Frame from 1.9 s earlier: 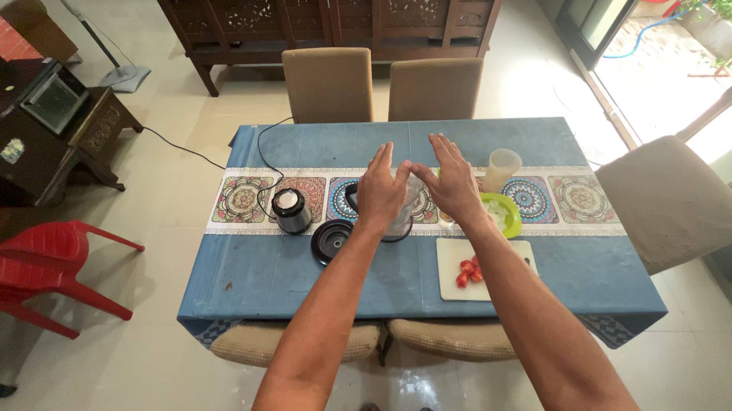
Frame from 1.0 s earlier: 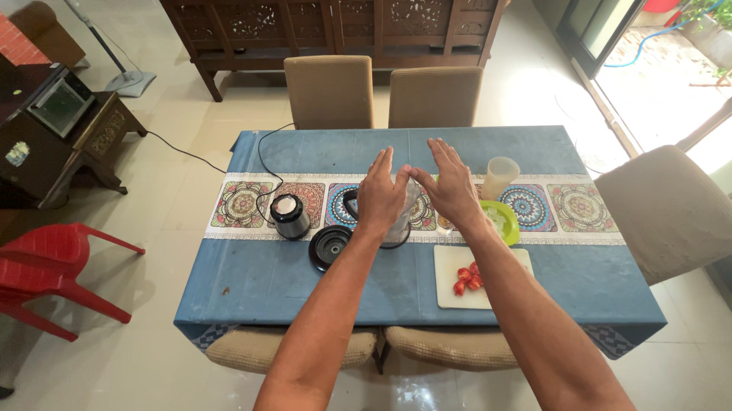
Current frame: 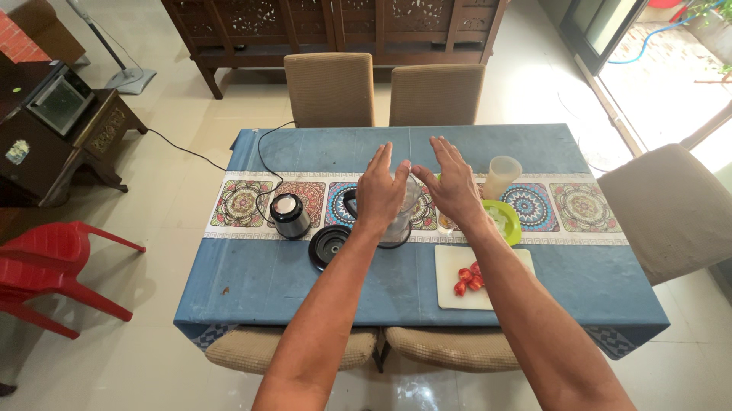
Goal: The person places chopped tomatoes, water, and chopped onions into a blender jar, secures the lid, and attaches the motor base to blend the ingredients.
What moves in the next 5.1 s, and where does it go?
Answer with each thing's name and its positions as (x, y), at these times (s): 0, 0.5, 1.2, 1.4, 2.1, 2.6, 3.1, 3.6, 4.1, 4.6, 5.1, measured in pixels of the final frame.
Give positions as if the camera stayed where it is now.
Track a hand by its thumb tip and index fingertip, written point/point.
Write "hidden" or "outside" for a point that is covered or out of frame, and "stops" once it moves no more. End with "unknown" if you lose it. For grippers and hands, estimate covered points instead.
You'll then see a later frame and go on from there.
chopped red tomatoes: (469, 280) (469, 280) (469, 280) (469, 280) (469, 280) (469, 280) (469, 280) (469, 280) (469, 280) (518, 226) (533, 231)
left hand: (407, 163)/(387, 143) (404, 161)/(385, 142) (346, 174)/(327, 158) (335, 177)/(315, 162) (352, 198)/(333, 181) (410, 221)/(394, 203) (465, 253)/(453, 233) (452, 282)/(438, 267) (437, 281)/(429, 272) (429, 284)/(426, 280) (421, 271)/(422, 267)
right hand: (412, 168)/(434, 139) (409, 168)/(429, 138) (355, 179)/(371, 147) (344, 183)/(358, 151) (355, 198)/(367, 167) (409, 218)/(419, 191) (479, 246)/(488, 224) (503, 273)/(509, 257) (518, 291)/(525, 272) (519, 289)/(531, 274) (526, 273)/(528, 267)

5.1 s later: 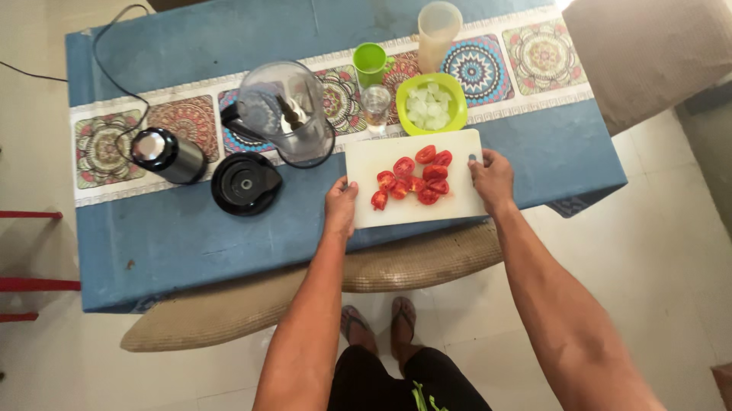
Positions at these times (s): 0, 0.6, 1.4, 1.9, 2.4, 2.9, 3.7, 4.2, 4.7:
white cutting board: (415, 178) (385, 147) (372, 142) (375, 151) (361, 156) (354, 163) (352, 170) (359, 168) (368, 169)
chopped red tomatoes: (413, 178) (364, 159) (329, 148) (331, 142) (303, 145) (283, 153) (283, 161) (292, 164) (307, 173)
left hand: (355, 182)/(357, 176) (307, 178)/(325, 158) (338, 172)/(336, 150) (335, 177)/(334, 158) (326, 177)/(326, 157) (320, 180)/(321, 163) (318, 181)/(322, 162) (324, 183)/(327, 163) (331, 181)/(333, 162)
right hand: (471, 162)/(474, 154) (461, 141)/(459, 135) (458, 130)/(454, 134) (398, 91)/(393, 80) (353, 123)/(339, 99) (338, 124)/(323, 96) (315, 105)/(310, 87) (320, 101)/(312, 85) (328, 163)/(311, 136)

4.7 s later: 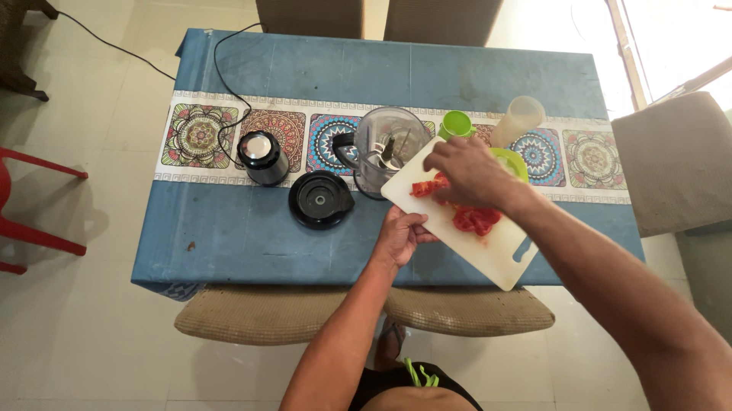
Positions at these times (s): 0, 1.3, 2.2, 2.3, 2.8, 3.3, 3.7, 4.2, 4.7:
chopped red tomatoes: (464, 208) (471, 199) (472, 200) (471, 199) (472, 198) (478, 200) (477, 203) (476, 198) (467, 196)
left hand: (423, 214)/(425, 198) (422, 210)/(425, 191) (421, 206)/(425, 185) (420, 205)/(423, 187) (420, 207)/(422, 186) (423, 207)/(425, 187) (427, 207)/(428, 187) (421, 205)/(423, 184) (413, 202)/(414, 182)
right hand: (439, 199)/(430, 172) (454, 174)/(444, 148) (434, 172)/(431, 145) (429, 168)/(426, 141) (428, 157)/(430, 134) (432, 160)/(438, 139) (450, 197)/(442, 173) (437, 183)/(430, 157) (419, 166)/(416, 145)

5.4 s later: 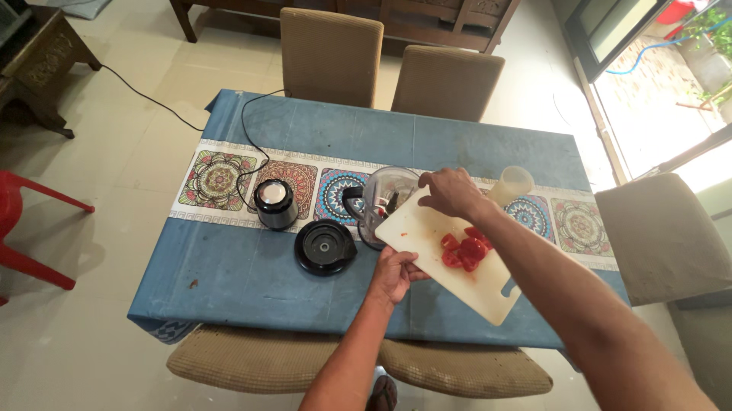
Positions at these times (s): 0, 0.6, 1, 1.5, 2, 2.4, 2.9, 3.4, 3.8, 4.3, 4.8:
white cutting board: (453, 249) (462, 250) (440, 251) (399, 249) (407, 256) (445, 258) (470, 260) (465, 259) (476, 254) (475, 255) (469, 256)
chopped red tomatoes: (465, 249) (471, 247) (450, 247) (409, 249) (416, 255) (452, 261) (481, 262) (478, 259) (485, 259) (490, 256) (482, 255)
left hand: (412, 254)/(413, 236) (416, 252)/(417, 236) (396, 257)/(394, 238) (358, 254)/(356, 237) (365, 262)/(363, 244) (403, 261)/(403, 242) (428, 258)/(428, 240) (427, 255)/(426, 236) stops
right hand: (420, 203)/(423, 186) (481, 232)/(475, 212) (458, 231)/(451, 217) (412, 215)/(412, 204) (415, 211)/(417, 199) (450, 254)/(435, 236) (442, 227)/(437, 215) (423, 205)/(417, 193) (471, 258)/(456, 239) (452, 243)/(444, 231) (422, 209)/(415, 200)

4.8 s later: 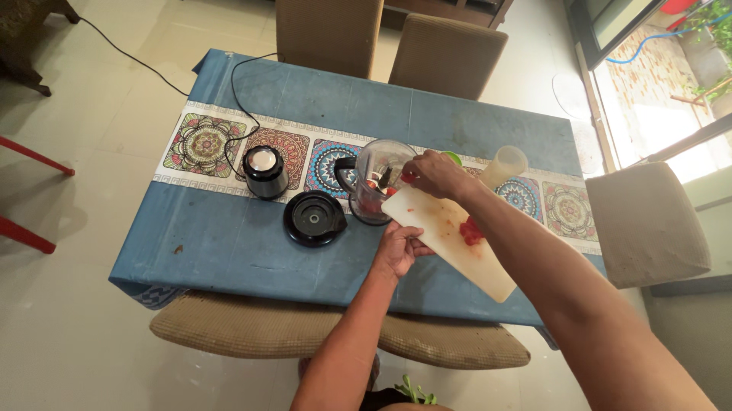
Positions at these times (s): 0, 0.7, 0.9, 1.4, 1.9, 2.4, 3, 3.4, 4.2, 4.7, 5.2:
chopped red tomatoes: (470, 232) (462, 219) (450, 217) (471, 220) (471, 221) (472, 214) (434, 188) (412, 174) (464, 201) (428, 180) (370, 193)
right hand: (413, 185)/(407, 175) (473, 236)/(448, 212) (456, 230)/(447, 214) (418, 192)/(413, 178) (419, 183)/(408, 164) (490, 234)/(462, 204) (446, 206)/(428, 182) (417, 189)/(407, 164) (472, 216)/(459, 193) (429, 186)/(425, 178) (413, 163)/(406, 151)

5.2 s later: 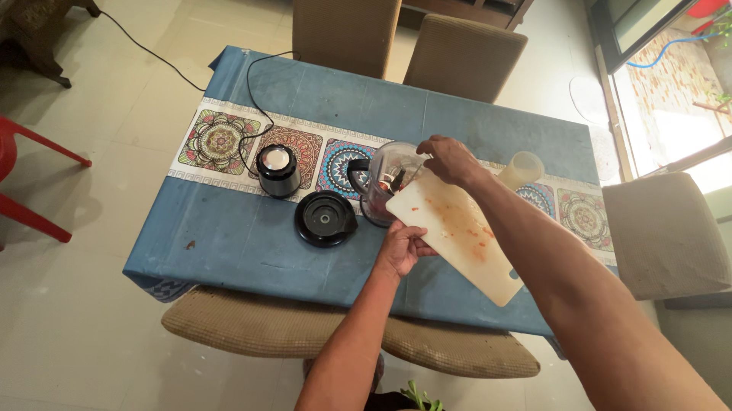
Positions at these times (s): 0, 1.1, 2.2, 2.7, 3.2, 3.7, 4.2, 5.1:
white cutting board: (459, 234) (458, 213) (470, 275) (458, 282) stops
left hand: (422, 227)/(424, 213) (424, 233)/(421, 213) (415, 284)/(413, 271) (411, 291)/(409, 280) (430, 290)/(413, 283) (447, 264)/(436, 239) (466, 233)/(456, 202) (471, 219)/(462, 190)
right hand: (427, 165)/(421, 153) (513, 195)/(522, 187) (518, 256)/(525, 244) (499, 266)/(510, 255) (496, 266)/(518, 254) (482, 251)/(502, 232) (466, 224)/(494, 204) (463, 207)/(481, 188)

